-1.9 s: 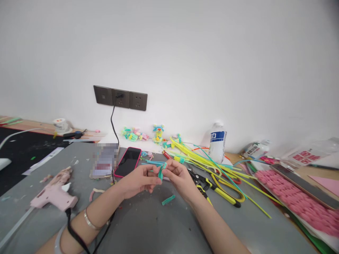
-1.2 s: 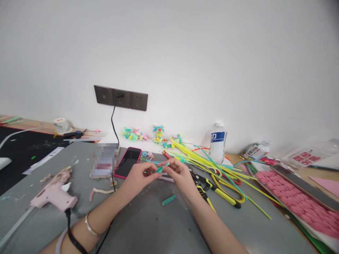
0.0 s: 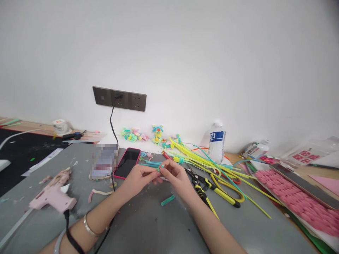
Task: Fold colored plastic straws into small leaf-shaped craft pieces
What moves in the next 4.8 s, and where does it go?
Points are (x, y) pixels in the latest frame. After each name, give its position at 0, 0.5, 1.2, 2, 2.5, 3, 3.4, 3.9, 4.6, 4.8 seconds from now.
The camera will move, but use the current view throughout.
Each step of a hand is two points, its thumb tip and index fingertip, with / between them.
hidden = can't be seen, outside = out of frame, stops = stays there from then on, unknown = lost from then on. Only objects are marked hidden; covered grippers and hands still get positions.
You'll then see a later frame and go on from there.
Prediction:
teal pipe cleaner piece: (159, 169) (162, 176) (155, 178) (156, 179) (156, 176) (156, 176) (157, 177) stops
left hand: (160, 173)/(162, 183) (164, 177)/(163, 191) (162, 171)/(159, 185) (162, 173)/(158, 188) (162, 172)/(158, 186) (161, 172)/(157, 186) (162, 174)/(158, 188) (162, 173)/(161, 187) (162, 170)/(164, 184) (162, 171)/(163, 184)
right hand: (160, 168)/(161, 171) (163, 176)/(165, 174) (161, 169)/(164, 174) (162, 168)/(163, 169) (161, 173)/(160, 171) (165, 165)/(159, 173) (163, 171)/(159, 172) (161, 171)/(160, 173) (160, 168)/(162, 173) (161, 167)/(162, 172)

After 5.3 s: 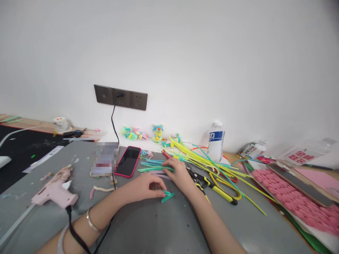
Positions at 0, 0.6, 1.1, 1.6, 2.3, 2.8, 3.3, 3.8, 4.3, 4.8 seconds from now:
teal pipe cleaner piece: (166, 193) (162, 187) (163, 185) (158, 166) (160, 163) (161, 161) (161, 161) (162, 163) (161, 164) (160, 191)
teal pipe cleaner piece: (159, 168) (177, 157) (182, 153) (175, 164) (177, 164) (176, 161) (176, 162) (177, 167) (177, 168) (172, 167)
left hand: (167, 195)/(167, 197) (162, 189)/(163, 188) (161, 183)/(161, 183) (159, 169)/(158, 169) (156, 164)/(156, 164) (156, 164)/(155, 163) (158, 166)/(155, 166) (157, 168)/(157, 170) (156, 168)/(156, 169) (164, 180)/(156, 183)
right hand: (164, 168)/(162, 167) (168, 159)/(171, 164) (173, 154)/(171, 160) (164, 163)/(167, 166) (164, 164)/(169, 165) (166, 161)/(166, 160) (167, 160)/(166, 162) (169, 165)/(168, 167) (169, 166)/(168, 167) (166, 167)/(166, 169)

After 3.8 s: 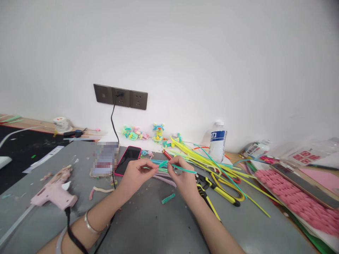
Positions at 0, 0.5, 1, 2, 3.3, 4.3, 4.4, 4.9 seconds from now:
teal pipe cleaner piece: (162, 164) (161, 165) (160, 193) stops
teal pipe cleaner piece: (178, 167) (177, 168) (173, 167) (167, 170) (163, 165) (159, 180) (159, 179) (159, 176)
left hand: (157, 169)/(157, 170) (157, 169)/(156, 169) (165, 181)/(157, 184) (161, 169)/(157, 175) (157, 164)/(155, 167) (166, 181)/(159, 185) (165, 179)/(157, 183) (161, 168)/(156, 175)
right hand: (169, 165)/(169, 167) (169, 166)/(169, 168) (167, 168)/(167, 169) (162, 170)/(163, 172) (163, 165)/(163, 166) (160, 172)/(160, 174) (160, 171)/(161, 172) (162, 169)/(162, 171)

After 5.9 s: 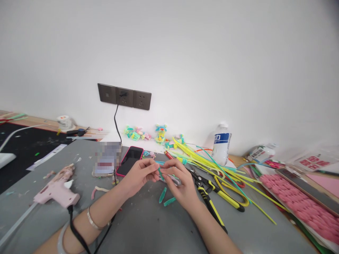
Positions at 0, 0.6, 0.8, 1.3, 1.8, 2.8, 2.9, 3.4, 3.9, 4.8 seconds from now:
teal pipe cleaner piece: (163, 195) (163, 195) (163, 195) (163, 195) (163, 194) (165, 173) (165, 173) (165, 173) (162, 170) (166, 191)
teal pipe cleaner piece: (160, 173) (160, 169) (160, 169) (163, 170) (162, 170) (163, 167) (163, 168) (163, 170) (162, 166) (167, 166)
left hand: (161, 164)/(157, 172) (161, 164)/(156, 167) (160, 163)/(156, 168) (160, 169)/(159, 173) (158, 168)/(156, 172) (161, 172)/(160, 172) (160, 172)/(159, 172) (162, 172)/(159, 171) (160, 166)/(157, 166) (163, 187)/(159, 188)
right hand: (165, 174)/(160, 176) (164, 172)/(161, 173) (164, 170)/(161, 176) (167, 166)/(168, 170) (165, 185)/(166, 183) (165, 171)/(168, 172) (165, 171)/(168, 173) (164, 175)/(168, 174) (166, 169)/(167, 168) (170, 164)/(169, 164)

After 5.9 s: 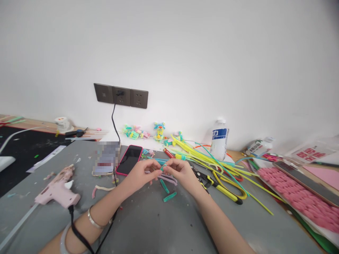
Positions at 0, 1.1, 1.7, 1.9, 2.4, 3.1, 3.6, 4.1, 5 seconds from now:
teal pipe cleaner piece: (163, 168) (161, 167) (163, 174) (163, 170) (161, 170) (162, 184) (164, 185) (162, 192) (162, 192)
left hand: (163, 171)/(162, 173) (162, 170)/(160, 173) (163, 176)/(161, 179) (162, 174)/(161, 177) (160, 172)/(155, 177) (164, 188)/(167, 189) (164, 186)/(166, 184) (162, 179)/(169, 179) (150, 168)/(153, 167)
right hand: (162, 167)/(165, 170) (163, 166)/(164, 170) (163, 171)/(166, 175) (164, 169)/(169, 172) (162, 167)/(165, 171) (167, 183)/(166, 186) (170, 172)/(168, 175) (169, 166)/(167, 169) (172, 166)/(168, 166)

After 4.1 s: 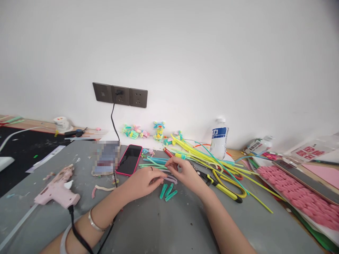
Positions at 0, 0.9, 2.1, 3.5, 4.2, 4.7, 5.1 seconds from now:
teal pipe cleaner piece: (163, 191) (163, 191) (163, 191) (165, 188) (160, 167) stops
long teal pipe cleaner: hidden (161, 165) (164, 159) (181, 150) (181, 160) (180, 163) (179, 162)
left hand: (162, 178)/(169, 178) (150, 167)/(153, 167) (150, 160)/(154, 158) (156, 186)/(164, 187) (159, 168)/(158, 162) (160, 167)/(157, 164) (158, 162)/(155, 160)
right hand: (168, 166)/(166, 169) (172, 165)/(168, 166) (175, 158)/(171, 159) (176, 152)/(172, 159) (165, 163)/(167, 165) (163, 164)/(168, 168) (166, 162)/(168, 165)

